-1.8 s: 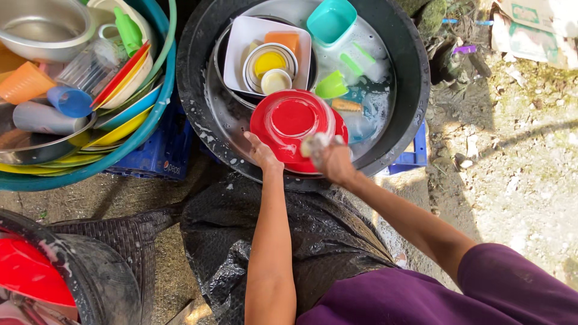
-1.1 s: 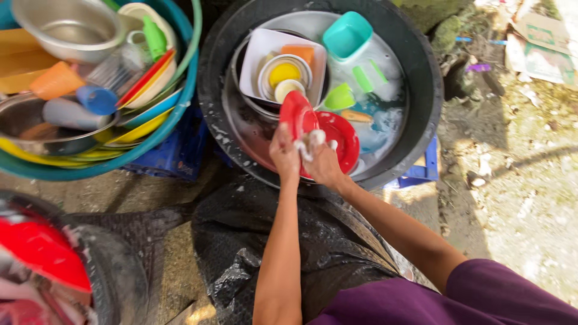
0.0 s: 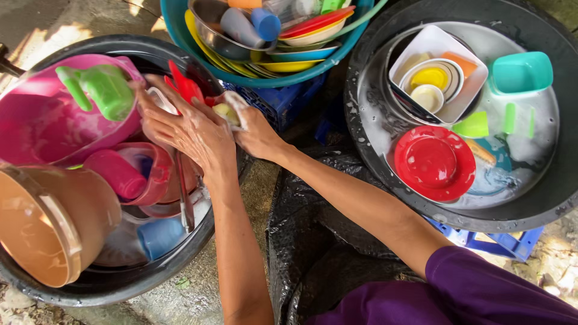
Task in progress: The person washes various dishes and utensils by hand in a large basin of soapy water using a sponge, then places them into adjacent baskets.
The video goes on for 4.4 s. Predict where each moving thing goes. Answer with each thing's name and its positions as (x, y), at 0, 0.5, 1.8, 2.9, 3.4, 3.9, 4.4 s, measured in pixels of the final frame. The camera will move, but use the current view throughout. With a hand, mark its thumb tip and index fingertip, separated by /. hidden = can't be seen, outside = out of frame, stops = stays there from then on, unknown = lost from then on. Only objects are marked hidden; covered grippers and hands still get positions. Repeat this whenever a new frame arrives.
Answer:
red plastic plate: (183, 88) (188, 115) stops
red plastic plate: (434, 163) (434, 163) (420, 154) (428, 156) (419, 138) (423, 155) (412, 140)
round yellow sponge: (226, 113) (353, 81) (400, 116) (433, 131) (392, 158) (406, 128) (445, 127)
left hand: (198, 96)/(154, 78) (374, 68)/(353, 34) (385, 152)/(379, 144) (396, 139)/(392, 135) (365, 124)/(370, 134) (374, 122)/(368, 143) (361, 120)/(365, 138)
right hand: (224, 126)/(215, 101) (349, 90)/(346, 77) (404, 130)/(402, 122) (438, 134)/(440, 119) (390, 174)/(380, 147) (396, 136)/(418, 113) (447, 138)/(464, 109)

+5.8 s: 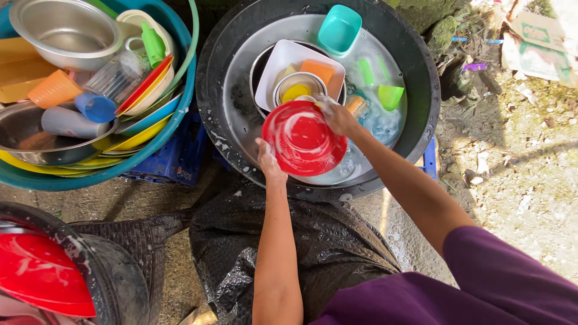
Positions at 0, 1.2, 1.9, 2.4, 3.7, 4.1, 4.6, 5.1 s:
red plastic plate: (304, 138) (91, 113) outside (45, 273) stops
blue plastic plate: (372, 119) (372, 119) (372, 119) (372, 119) (318, 151) (321, 146) (303, 120) (318, 130)
round yellow sponge: (321, 104) (178, 90) (61, 245) (242, 105) (323, 165) (315, 123) (305, 159) (279, 121)
left hand: (257, 140)/(273, 131) (137, 119)/(100, 109) (14, 252)/outside (242, 103)/(209, 82) (287, 134)/(289, 136) (280, 133)/(281, 130) (257, 132)/(259, 125) (268, 130)/(279, 130)
right hand: (325, 115)/(314, 101) (184, 109)/(170, 98) (73, 254)/(16, 243) (241, 115)/(230, 95) (320, 172)/(316, 163) (315, 122)/(319, 119) (319, 158)/(299, 155) (287, 136)/(285, 124)

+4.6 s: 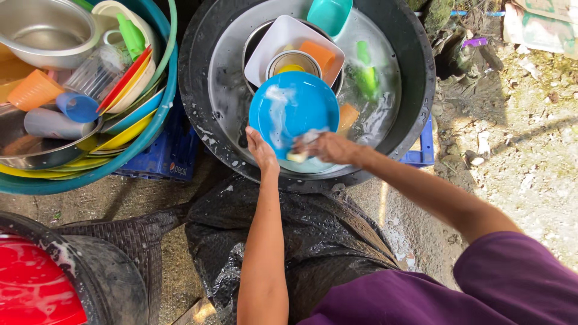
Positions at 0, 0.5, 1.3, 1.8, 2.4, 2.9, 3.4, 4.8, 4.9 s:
blue plastic plate: (294, 115) (309, 124) (304, 124) (306, 120) (295, 121) (307, 125) (306, 120) (12, 284) (32, 285)
round yellow sponge: (298, 154) (270, 116) (282, 138) (316, 75) (299, 116) (288, 85) (270, 136) (4, 269) (9, 247)
left hand: (248, 129)/(250, 121) (259, 126)/(271, 125) (260, 127)/(268, 127) (250, 125)/(261, 128) (255, 131)/(263, 125) (264, 138)/(265, 130) (268, 133)/(269, 125) outside outside
right hand: (312, 153)/(292, 151) (280, 131)/(277, 120) (284, 152)/(275, 140) (323, 87)/(327, 72) (307, 129)/(306, 128) (280, 99)/(287, 81) (278, 147)/(265, 124) (28, 262)/outside (41, 246)/outside

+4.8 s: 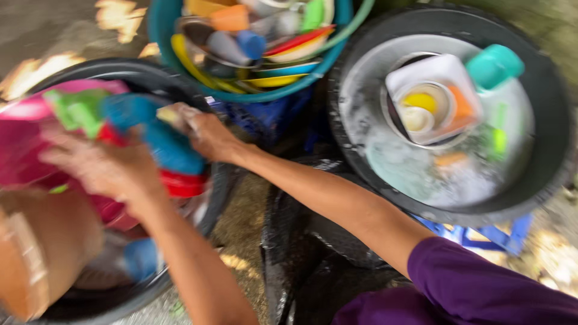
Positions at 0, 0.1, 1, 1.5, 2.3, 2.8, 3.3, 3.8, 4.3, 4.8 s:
round yellow sponge: (172, 116) (196, 100) (403, 128) (403, 135) (416, 128) (406, 131) (417, 129) (428, 119) (390, 135) (389, 146)
yellow and white dish soap tub: (416, 120) (416, 120) (416, 120) (416, 120) (402, 138) (401, 132) (398, 132) (399, 133) (392, 138) (393, 132)
yellow plastic lid: (419, 102) (419, 102) (419, 102) (419, 102) (419, 102) (399, 120) (416, 141) hidden hidden hidden
left hand: (140, 131)/(44, 136) (130, 120)/(53, 111) (389, 164)/(397, 146) (390, 158)/(397, 150) (398, 135)/(381, 131) (393, 130)/(382, 124) (384, 125)/(379, 119) (391, 129)/(383, 121) (376, 133)/(375, 131) (381, 125)/(383, 123)
right hand: (185, 121)/(171, 107) (208, 113)/(191, 91) (398, 143)/(396, 131) (407, 135)/(415, 123) (411, 133)/(408, 128) (402, 135)/(406, 127) (411, 131)/(404, 128) (429, 111)/(432, 114) (391, 148)/(389, 129) (396, 149)/(396, 137)

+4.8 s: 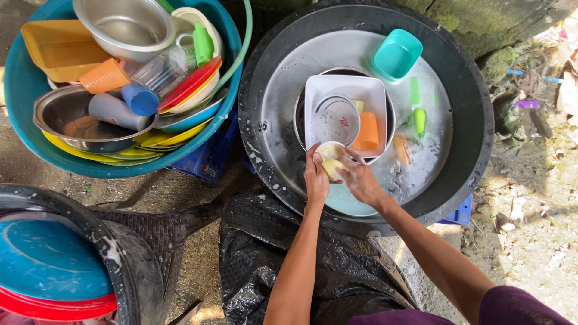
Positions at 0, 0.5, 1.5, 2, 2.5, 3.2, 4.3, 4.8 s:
round yellow sponge: (332, 167) (371, 142) (355, 144) (366, 157) (374, 154) (364, 130) (377, 169) (343, 131)
yellow and white dish soap tub: (331, 159) (242, 92) (217, 88) (220, 76) (250, 78) (238, 85) (213, 94) (230, 75)
yellow plastic lid: hidden (254, 104) (225, 103) (236, 94) (257, 93) (245, 94) (222, 104) (245, 88)
white bowl with dark rim stripes: (335, 120) (335, 120) (335, 120) (335, 120) (335, 120) (335, 120) (360, 147) (322, 105)
left hand: (316, 153)/(321, 144) (223, 87)/(222, 89) (206, 96)/(197, 98) (217, 85)/(221, 85) (238, 87)/(225, 88) (325, 128)/(307, 110) (208, 87)/(193, 97) (220, 82)/(212, 78)
right hand: (340, 169)/(338, 156) (382, 141)/(373, 133) (364, 142)/(357, 139) (375, 154)/(370, 148) (383, 153)/(376, 147) (356, 133)/(379, 126) (370, 169)/(365, 166) (341, 130)/(329, 127)

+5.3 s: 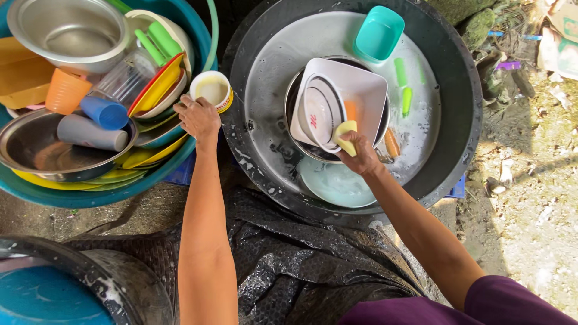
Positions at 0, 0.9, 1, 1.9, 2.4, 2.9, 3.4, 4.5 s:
round yellow sponge: (345, 137) (347, 147) (337, 156) (348, 155) (337, 183) (338, 119) (308, 162) (332, 142)
white bowl with dark rim stripes: (322, 114) (337, 145) (328, 142) (342, 155) (343, 158) (307, 143) (322, 154) (326, 159)
left hand: (198, 97)/(186, 96) (303, 149)/(318, 147) (293, 151)/(310, 144) (315, 155)/(315, 147) (297, 153)/(328, 149) (267, 155)/(285, 135) (281, 150)/(299, 139) (291, 147)/(305, 149)
right hand: (339, 140)/(336, 135) (307, 149)/(328, 125) (309, 161)/(311, 140) (360, 156)/(357, 155) (336, 204)/(326, 173) (329, 115)/(340, 116) (291, 183)/(293, 172) (319, 138)/(324, 140)

